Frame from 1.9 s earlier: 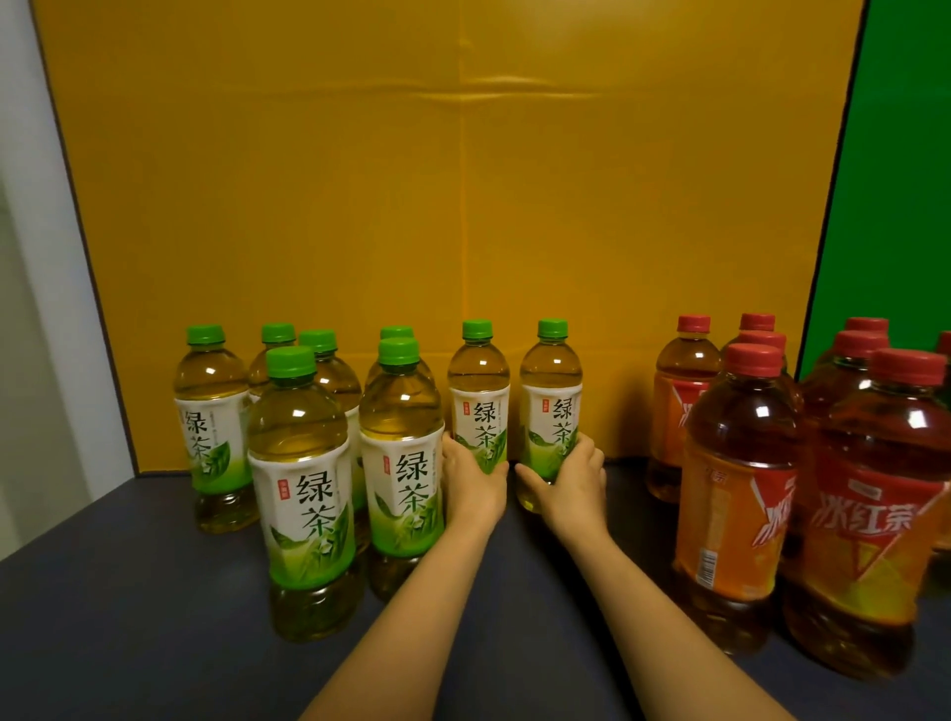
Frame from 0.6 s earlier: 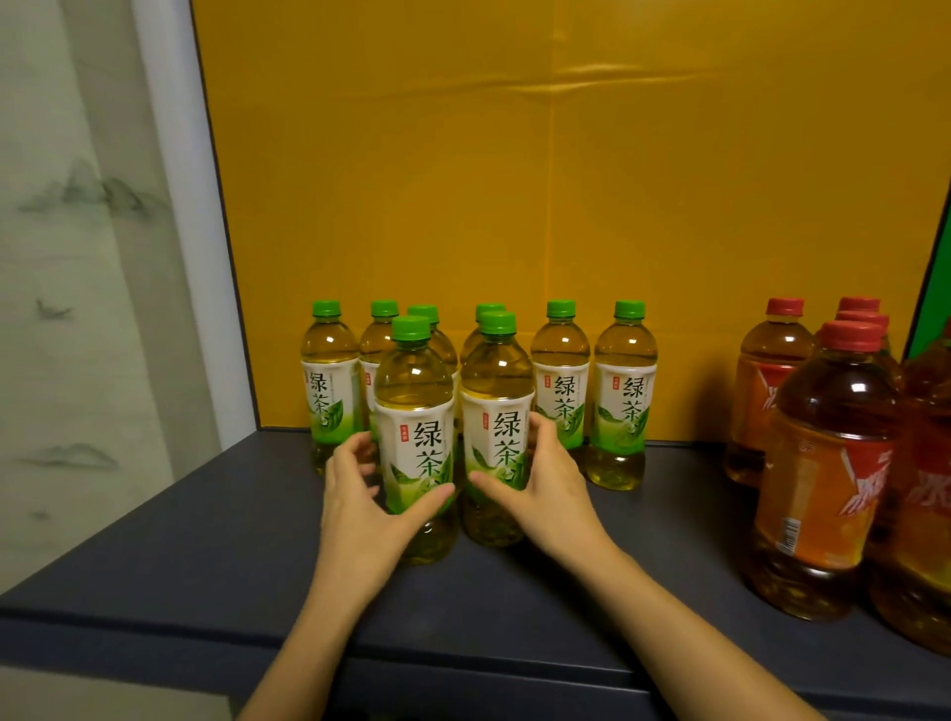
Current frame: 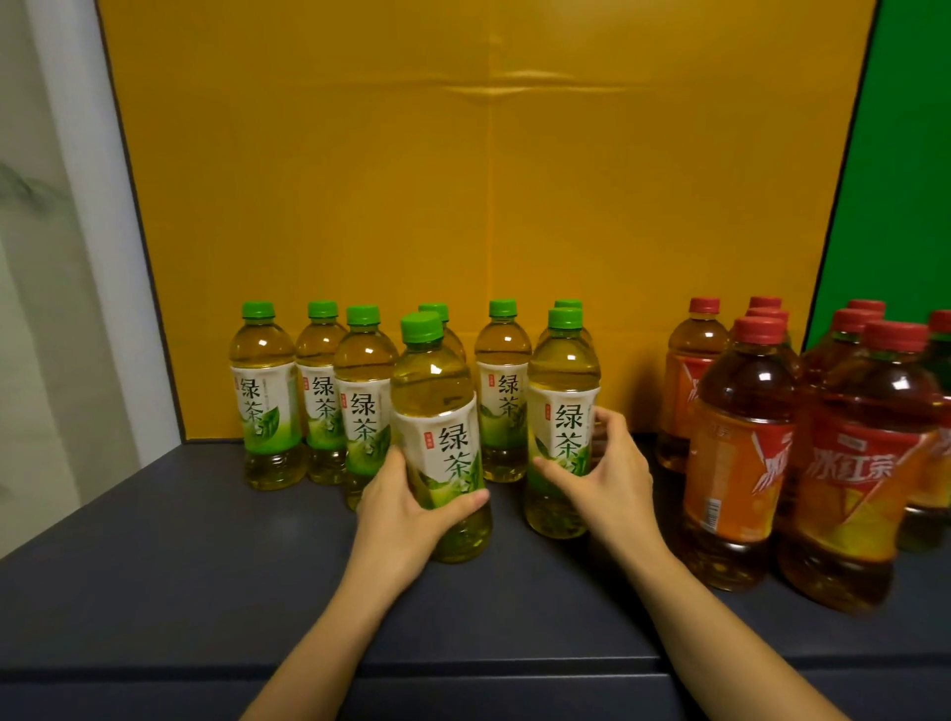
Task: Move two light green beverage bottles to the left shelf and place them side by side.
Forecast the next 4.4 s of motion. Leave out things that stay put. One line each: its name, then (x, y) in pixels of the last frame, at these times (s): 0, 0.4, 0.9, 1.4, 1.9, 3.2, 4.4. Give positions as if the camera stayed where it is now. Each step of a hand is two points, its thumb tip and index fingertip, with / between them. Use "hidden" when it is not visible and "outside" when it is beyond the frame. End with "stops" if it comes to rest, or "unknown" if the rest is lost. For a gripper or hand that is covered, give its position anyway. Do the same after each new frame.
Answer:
green tea bottle with green cap: (441, 437) (498, 404) (508, 413) stops
green tea bottle with green cap: (562, 422) (582, 413) stops
green tea bottle with green cap: (367, 409) (367, 409) (367, 409) (367, 409) (372, 407) (341, 424) (385, 449)
green tea bottle with green cap: (447, 336) (447, 336) (447, 336) (447, 336) (447, 336) (407, 428) (515, 458)
left hand: (498, 497)/(443, 439) (536, 452)/(485, 412) (540, 460)/(492, 423) (474, 434)/(456, 423) (413, 442)/(348, 394) (386, 443)/(350, 417) (439, 477)/(389, 433)
right hand: (529, 461)/(576, 409) (548, 445)/(599, 398) (542, 446)/(595, 400) (563, 437)/(599, 389) (430, 464)/(447, 391) (380, 477)/(437, 428) (461, 517)/(518, 454)

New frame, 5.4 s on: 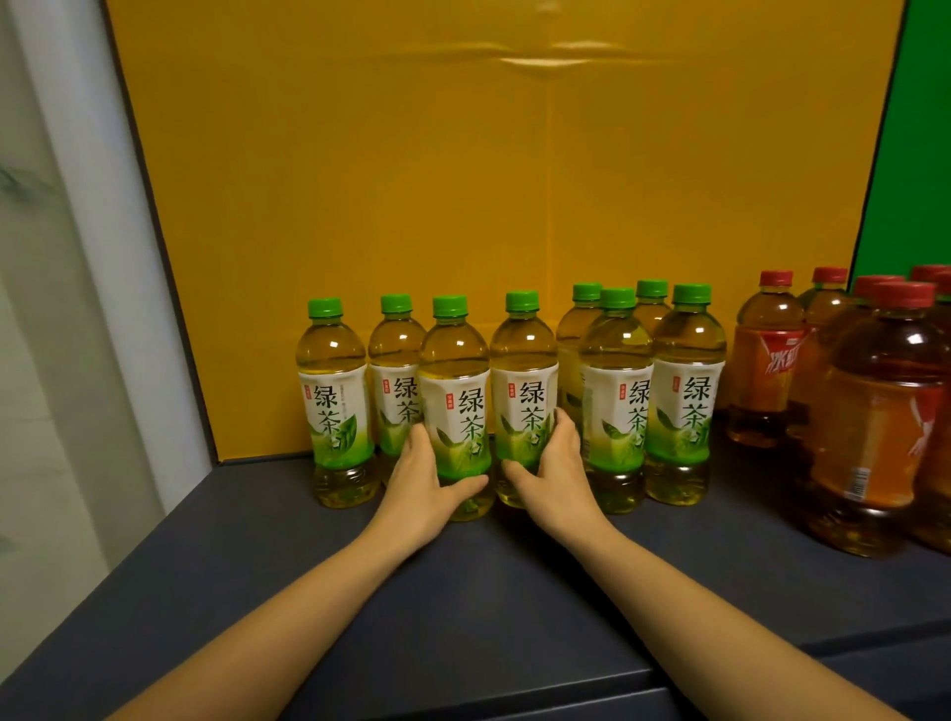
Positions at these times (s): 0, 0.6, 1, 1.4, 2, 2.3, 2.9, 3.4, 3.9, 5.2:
green tea bottle with green cap: (455, 409) (465, 394) (474, 324) stops
green tea bottle with green cap: (523, 398) (525, 386) (520, 314) stops
green tea bottle with green cap: (336, 403) (336, 403) (336, 403) (337, 401) (287, 408) (277, 411) (325, 413) (462, 425) (459, 421) (472, 417)
green tea bottle with green cap: (397, 387) (397, 387) (397, 387) (397, 387) (389, 392) (358, 394) (452, 436) (552, 422) (538, 415) (543, 407)
left hand: (485, 476)/(444, 434) (490, 453)/(447, 411) (423, 419)/(392, 381) (373, 437)/(322, 407) (327, 438)/(277, 420) (321, 436)/(273, 421) (376, 450)/(331, 411) (512, 464)/(463, 410) (489, 484)/(447, 422) (525, 442)/(506, 403)
right hand: (500, 461)/(546, 401) (506, 444)/(549, 387) (489, 447)/(501, 388) (375, 413)/(390, 346) (357, 361)/(402, 289) (309, 379)/(376, 332) (395, 422)/(449, 376) (508, 432)/(574, 360) (522, 476)/(567, 424) (628, 468)/(626, 444)

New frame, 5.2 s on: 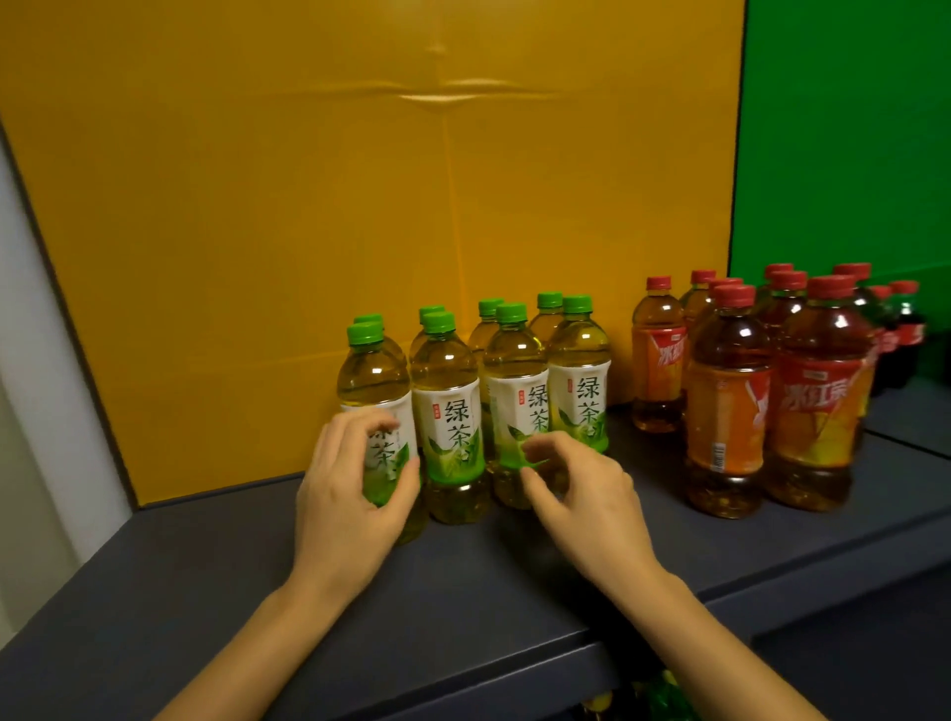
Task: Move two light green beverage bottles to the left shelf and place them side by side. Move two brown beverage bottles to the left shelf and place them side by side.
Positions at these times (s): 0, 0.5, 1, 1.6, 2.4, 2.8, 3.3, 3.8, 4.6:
brown iced tea bottle with red cap: (819, 394) (819, 394) (819, 394) (819, 394) (819, 394) (819, 394) (819, 394) (819, 394) (778, 392)
brown iced tea bottle with red cap: (779, 312) (779, 312) (779, 312) (779, 312) (779, 312) (779, 312) (779, 312) (779, 312) (826, 354)
brown iced tea bottle with red cap: (773, 282) (773, 282) (773, 282) (807, 335) (755, 341) (757, 341) (758, 340) (758, 310) (758, 310)
brown iced tea bottle with red cap: (865, 305) (865, 305) (865, 305) (890, 335) (796, 334) (789, 337) (778, 337) (805, 284) (805, 284)
left hand: (420, 455)/(403, 420) (845, 503)/(816, 501) (907, 436)/(852, 399) (825, 365)/(747, 351) (775, 374)/(714, 356) (776, 373)/(719, 353) (771, 379)/(715, 357) (911, 400)/(900, 390) (842, 448)/(769, 403)
right hand: (521, 467)/(519, 445) (837, 440)/(835, 438) (835, 397)/(843, 344) (852, 366)/(845, 338) (775, 364)/(773, 336) (780, 377)/(773, 341) (776, 378)/(780, 337) (811, 389)/(782, 340) (833, 394)/(804, 354)

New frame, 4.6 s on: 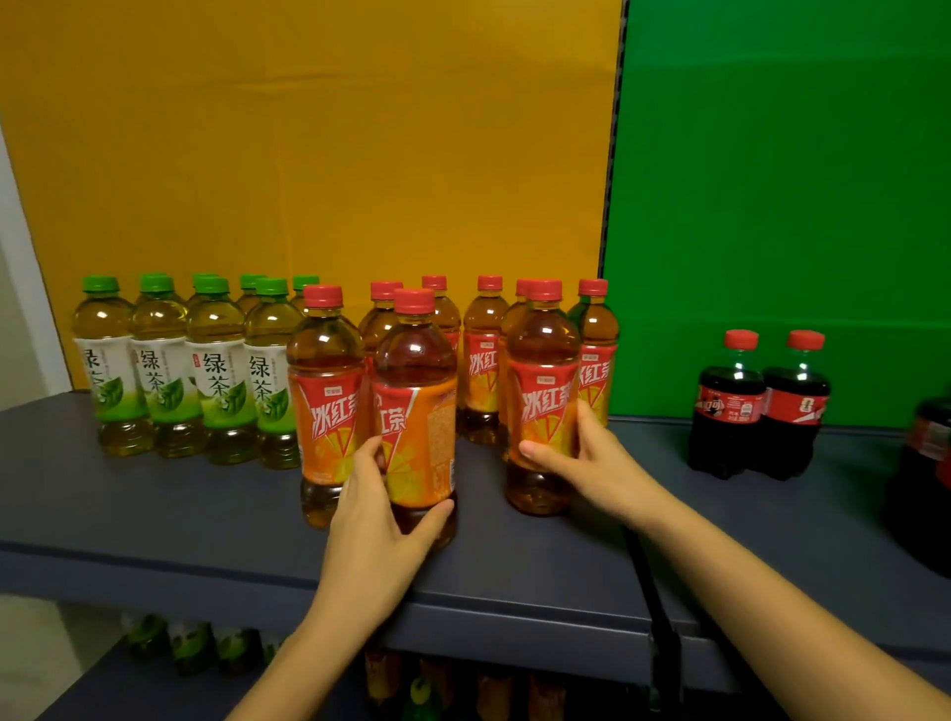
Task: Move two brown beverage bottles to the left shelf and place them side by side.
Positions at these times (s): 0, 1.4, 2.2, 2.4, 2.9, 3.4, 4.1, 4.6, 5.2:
brown iced tea bottle with red cap: (416, 419) (523, 394) stops
brown iced tea bottle with red cap: (542, 397) (594, 397) stops
brown iced tea bottle with red cap: (441, 320) (441, 320) (428, 356) (433, 357) (428, 358) (422, 355) (420, 355) stops
left hand: (453, 501)/(387, 425) (550, 448)/(515, 397) (441, 399)/(398, 371) (459, 404)/(409, 373) (446, 398)/(406, 372) (440, 398)/(395, 373) (439, 402)/(390, 375) (436, 407)/(385, 378) (430, 410)/(377, 378)
right hand: (517, 443)/(537, 393) (572, 446)/(605, 398) (434, 423)/(453, 374) (442, 409)/(474, 370) (439, 391)/(495, 377) (449, 408)/(505, 387) (446, 409)/(503, 390) (443, 414)/(493, 400) (451, 419)/(500, 398)

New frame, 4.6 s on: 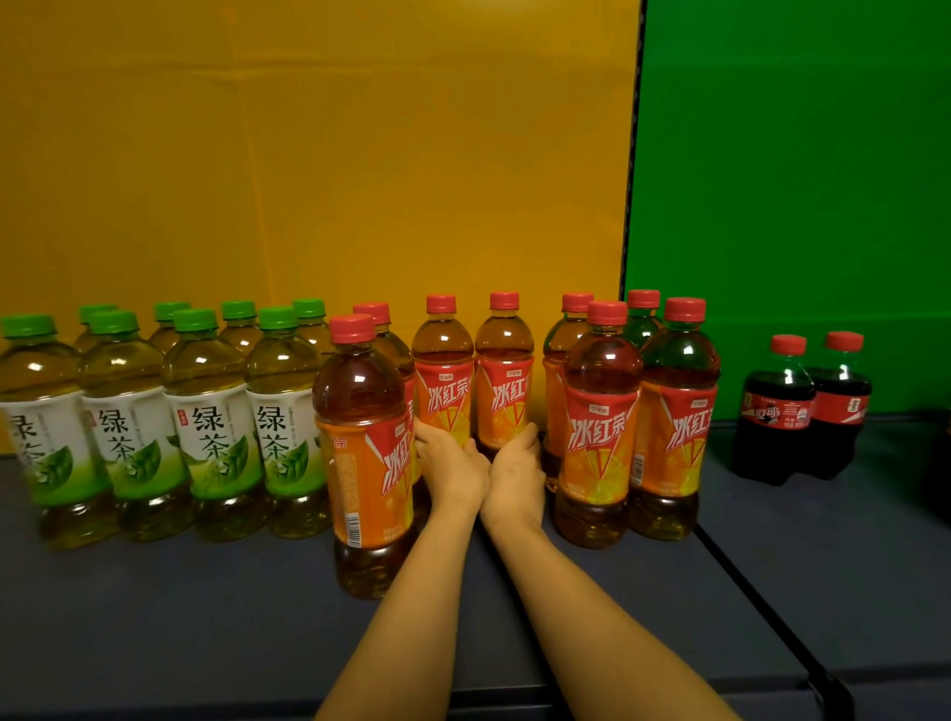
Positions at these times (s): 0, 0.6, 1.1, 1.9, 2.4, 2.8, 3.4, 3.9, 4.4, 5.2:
brown iced tea bottle with red cap: (366, 456) (366, 456) (366, 456) (331, 459) (361, 449) (428, 428) (434, 425) stops
brown iced tea bottle with red cap: (599, 425) (599, 425) (599, 425) (599, 425) (599, 425) (599, 425) (599, 425) (596, 424) (588, 419) (581, 417)
brown iced tea bottle with red cap: (391, 357) (391, 357) (391, 357) (385, 416) (485, 425) (501, 422) (509, 424) stops
brown iced tea bottle with red cap: (443, 384) (444, 385) (454, 327) stops
brown iced tea bottle with red cap: (504, 381) (503, 382) (513, 324) stops
left hand: (471, 438)/(407, 411) (468, 443)/(400, 412) (431, 508)/(444, 492) (381, 530)/(321, 459) (392, 530)/(352, 454) (451, 502)/(421, 434) (488, 498)/(398, 396) (536, 484)/(397, 395) (548, 487)/(406, 391) (717, 544)/(697, 504)
right hand: (479, 445)/(528, 423) (489, 451)/(535, 421) (453, 445)/(466, 411) (362, 493)/(398, 427) (455, 488)/(496, 424) (470, 484)/(521, 418) (578, 459)/(670, 374) (576, 469)/(710, 380) (570, 460)/(698, 382) (896, 492)/(892, 458)

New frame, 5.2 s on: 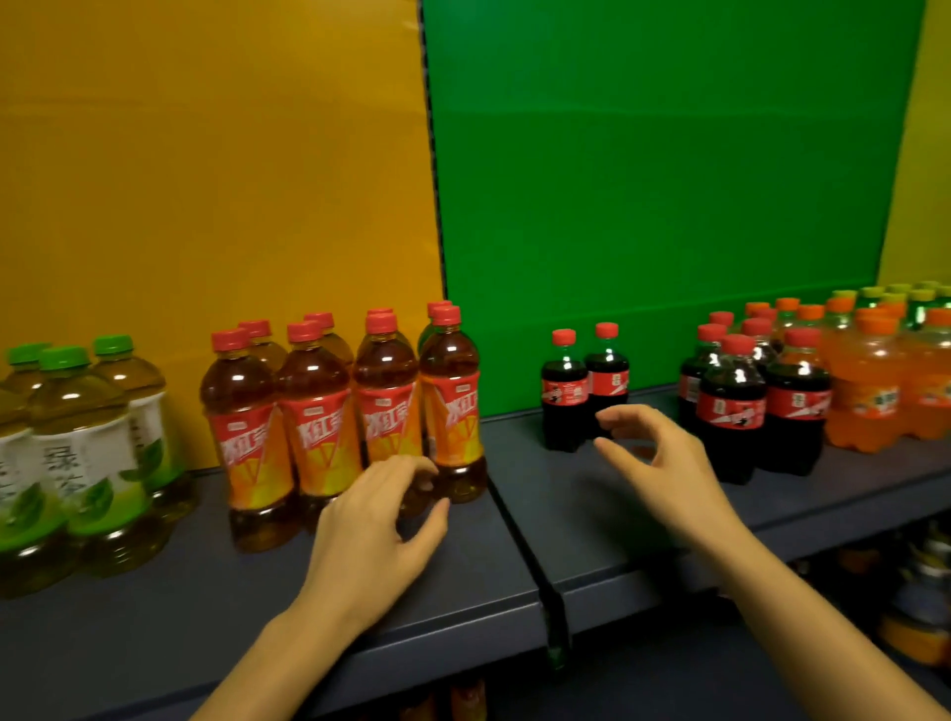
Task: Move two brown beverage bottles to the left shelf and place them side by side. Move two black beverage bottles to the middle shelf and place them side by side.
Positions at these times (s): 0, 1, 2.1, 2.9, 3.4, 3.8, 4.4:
small cola bottle with red cap: (731, 409) (735, 409) (592, 406) stops
small cola bottle with red cap: (796, 401) (818, 397) (642, 396) (635, 400) stops
small cola bottle with red cap: (700, 387) (700, 387) (700, 387) (700, 387) (705, 388) (664, 381) (657, 380)
small cola bottle with red cap: (759, 349) (759, 349) (759, 349) (759, 349) (740, 386) (712, 383) (693, 373)
left hand: (449, 503)/(445, 475) (759, 437)/(703, 398) (621, 438)/(569, 401) (751, 352)/(720, 324) (713, 343)/(690, 322) (671, 337)/(660, 323) (670, 334)/(657, 319)
right hand: (597, 442)/(596, 417) (776, 432)/(793, 386) (622, 427)/(634, 391) (770, 344)/(753, 326) (731, 344)/(716, 325) (709, 342)/(690, 326) (694, 339)/(677, 322)

